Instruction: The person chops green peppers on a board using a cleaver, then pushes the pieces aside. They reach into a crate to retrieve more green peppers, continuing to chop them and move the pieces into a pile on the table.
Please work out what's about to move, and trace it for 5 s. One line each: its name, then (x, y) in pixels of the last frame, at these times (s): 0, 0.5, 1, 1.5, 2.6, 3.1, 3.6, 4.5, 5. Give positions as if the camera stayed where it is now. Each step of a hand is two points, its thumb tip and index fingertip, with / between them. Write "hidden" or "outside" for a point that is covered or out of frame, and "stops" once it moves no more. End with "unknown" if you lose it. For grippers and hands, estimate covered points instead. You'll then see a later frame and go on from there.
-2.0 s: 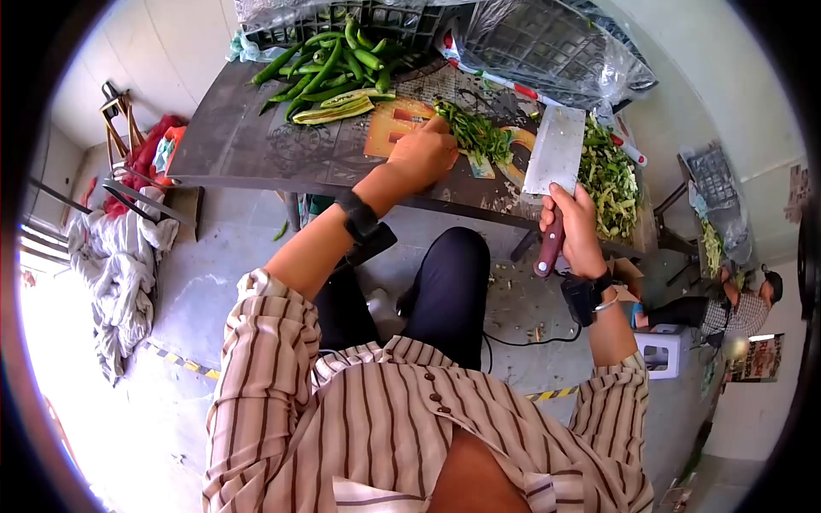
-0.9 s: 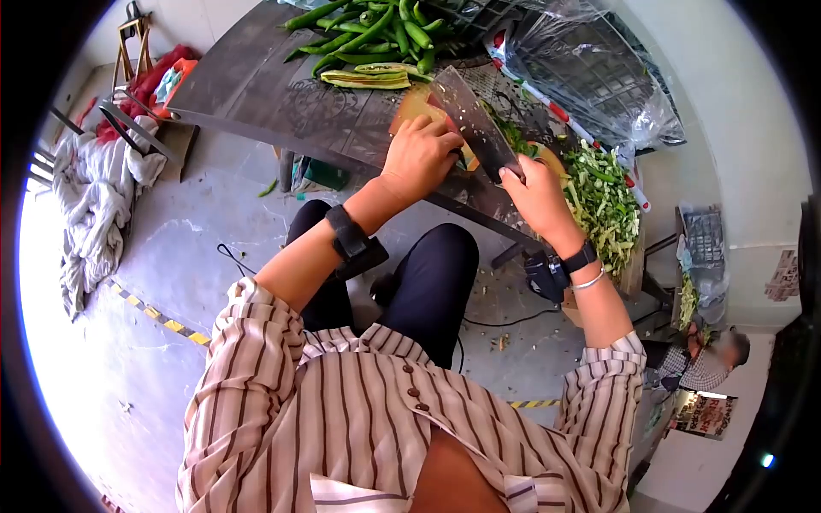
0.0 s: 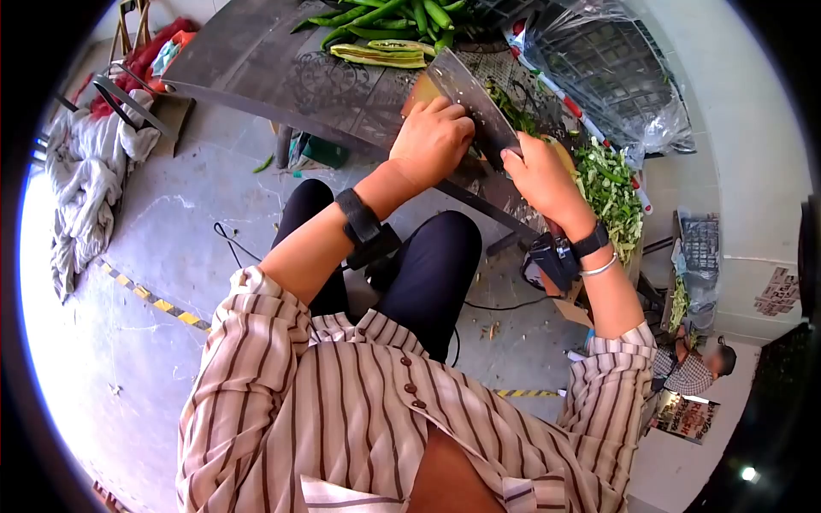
cleaver with wooden handle: (478, 113) (477, 110) (478, 102) (471, 91) (474, 105) (469, 92) (514, 115) (519, 140) (515, 144)
left hand: (466, 140)/(465, 137) (464, 139)/(464, 137) (467, 138)/(467, 137) (466, 139)/(466, 137) (461, 136)/(460, 138) (462, 136)/(462, 138) (468, 130)/(474, 127) (466, 129)/(472, 117) (407, 64)/(420, 39)
right hand: (505, 152)/(511, 152) (502, 150)/(512, 156) (498, 142)/(503, 152) (490, 134)/(497, 144) (500, 145)/(508, 155) (488, 137)/(496, 148) (521, 151)/(524, 164) (525, 177)/(526, 186) (523, 180)/(525, 192)

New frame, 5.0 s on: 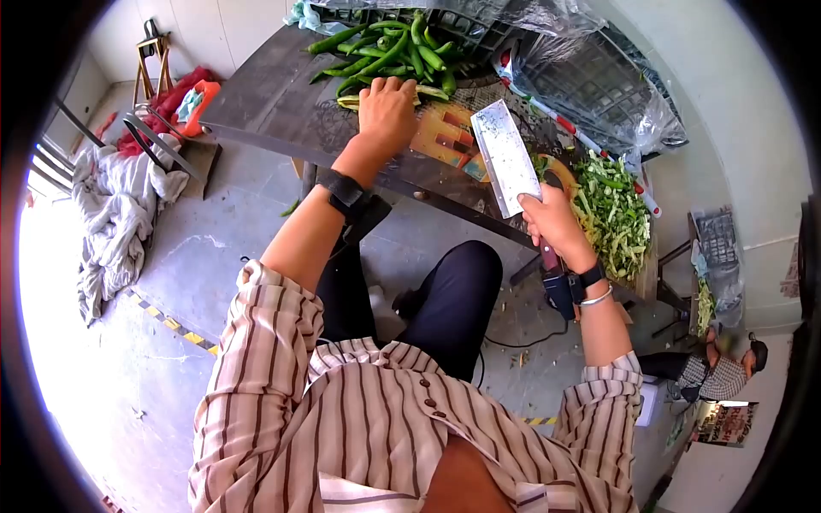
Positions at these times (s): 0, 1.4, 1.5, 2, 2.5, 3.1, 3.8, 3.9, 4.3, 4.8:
cleaver with wooden handle: (508, 164) (504, 159) (503, 158) (484, 140) (469, 148) (452, 127) (468, 143) (468, 145) (462, 134) (462, 133)
split green pepper halves: (372, 101) (425, 151) (423, 153) (435, 173) stops
left hand: (406, 105)/(414, 81) (455, 178)/(456, 155) (451, 181)/(459, 159) (465, 183)/(472, 175) (462, 186)/(471, 178) (463, 183)/(471, 177) stops
right hand: (520, 195)/(524, 207) (515, 193)/(521, 204) (515, 192)/(521, 203) (506, 177)/(516, 188) (497, 177)/(510, 180) (479, 159)/(483, 165) (495, 178)/(505, 185) (495, 177)/(505, 184) (485, 169)/(497, 178) (485, 169)/(496, 171)

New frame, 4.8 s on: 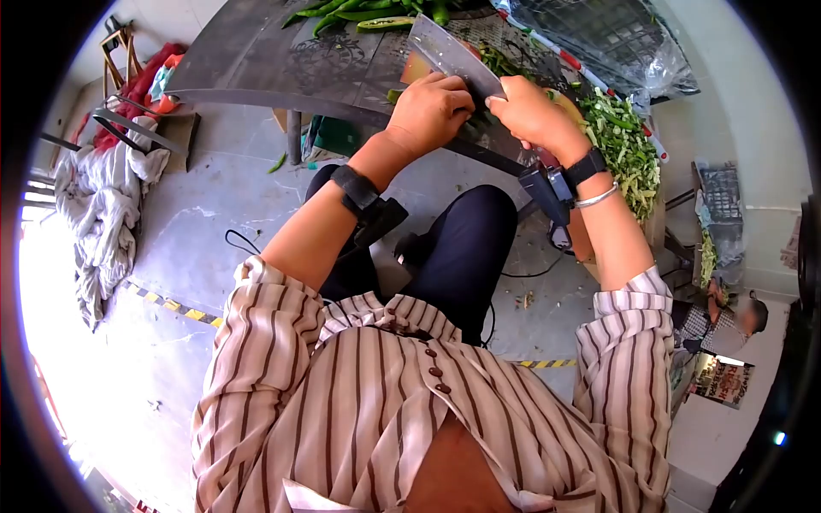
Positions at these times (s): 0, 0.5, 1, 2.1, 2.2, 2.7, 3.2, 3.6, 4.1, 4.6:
cleaver with wooden handle: (459, 64) (465, 63) (460, 61) (466, 77) (467, 76) (460, 66) (462, 70) (452, 60) (477, 61) (477, 86)
split green pepper halves: (426, 108) (430, 106) (429, 104) (427, 107) (426, 106) (427, 108) (442, 107) stops
left hand: (466, 113)/(468, 109) (467, 109)/(471, 106) (466, 109)/(470, 105) (468, 113)/(466, 107) (467, 112)/(466, 108) (469, 108)/(470, 100) (440, 103)/(440, 92) stops
right hand: (488, 101)/(499, 104) (491, 100)/(503, 105) (488, 97)/(496, 104) (499, 107)/(515, 117) (498, 111)/(509, 122) (492, 103)/(502, 112) (489, 105)/(501, 116) (478, 94)/(491, 104) (506, 100)/(517, 112) (507, 127)/(519, 139)

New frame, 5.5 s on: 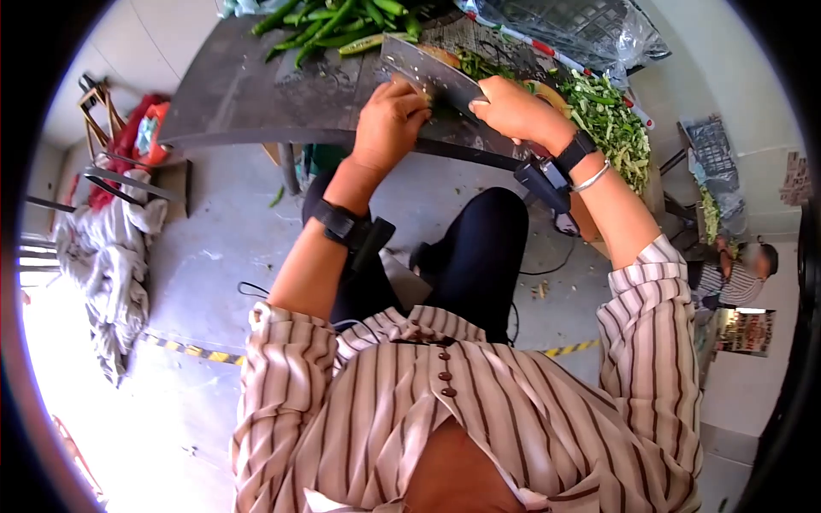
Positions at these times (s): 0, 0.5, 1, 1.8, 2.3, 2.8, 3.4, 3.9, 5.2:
cleaver with wooden handle: (439, 77) (436, 75) (432, 76) (433, 71) (430, 79) (423, 73) (393, 63) (441, 75) (428, 60)
left hand: (427, 113)/(425, 105) (428, 112)/(425, 106) (424, 112)/(423, 107) (426, 114)/(425, 106) (427, 116)/(428, 109) (413, 115)/(411, 104) (410, 120)/(411, 115) (414, 113)/(414, 109) (417, 114)/(415, 107)
right hand: (470, 105)/(487, 110) (472, 102)/(485, 108) (466, 100)/(482, 105) (468, 100)/(484, 108) (465, 105)/(484, 110) (456, 101)/(473, 105) (421, 76)/(433, 69) (478, 108)/(489, 112) (463, 87)/(477, 99)

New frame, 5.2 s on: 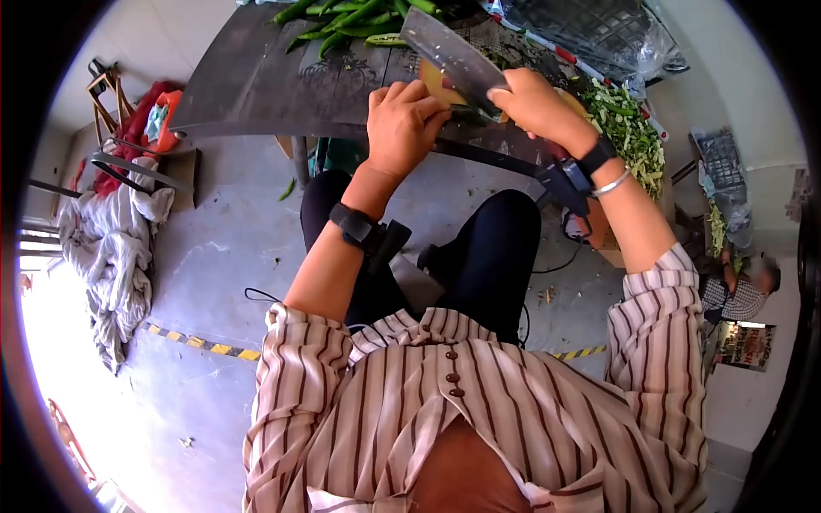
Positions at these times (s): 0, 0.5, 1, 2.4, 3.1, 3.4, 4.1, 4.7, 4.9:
cleaver with wooden handle: (458, 62) (457, 82) (445, 74) (440, 66) (417, 57) (455, 47) (448, 73) (434, 64) (433, 64)
right hand: (492, 92)/(505, 104) (490, 106)/(507, 107) (482, 103)/(497, 109) (476, 96)/(497, 102) (461, 84)/(470, 94) (479, 77)/(486, 88) (482, 104)/(499, 108) (467, 93)/(485, 100) (464, 93)/(483, 101)

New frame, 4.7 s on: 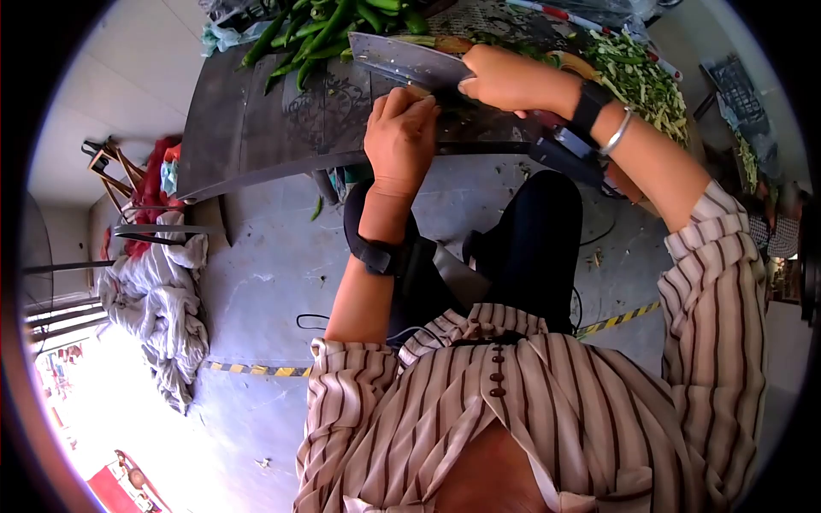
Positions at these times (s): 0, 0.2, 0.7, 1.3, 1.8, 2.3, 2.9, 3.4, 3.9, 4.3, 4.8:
cleaver with wooden handle: (416, 64) (414, 65) (397, 59) (496, 56) (522, 65) (551, 39) (441, 75) (427, 77) (427, 80) (423, 75) (412, 73)
small heap of sliced green pepper: (513, 50) (513, 50) (513, 50) (513, 50) (538, 62) (501, 50) stops
left hand: (433, 111)/(432, 102) (431, 109)/(432, 100) (436, 110)/(436, 98) (436, 113)/(433, 100) (435, 111)/(435, 99) (439, 113)/(435, 95) (418, 130)/(411, 111) (427, 120)/(426, 110) stops
right hand: (458, 86)/(481, 87) (457, 86)/(479, 89) (442, 77)/(458, 84) (533, 93)/(534, 104) (554, 91)/(564, 100) (581, 77)/(586, 89) (494, 96)/(512, 100) (478, 95)/(498, 97) (478, 93)/(504, 100) (474, 93)/(497, 101) (463, 89)/(487, 97)

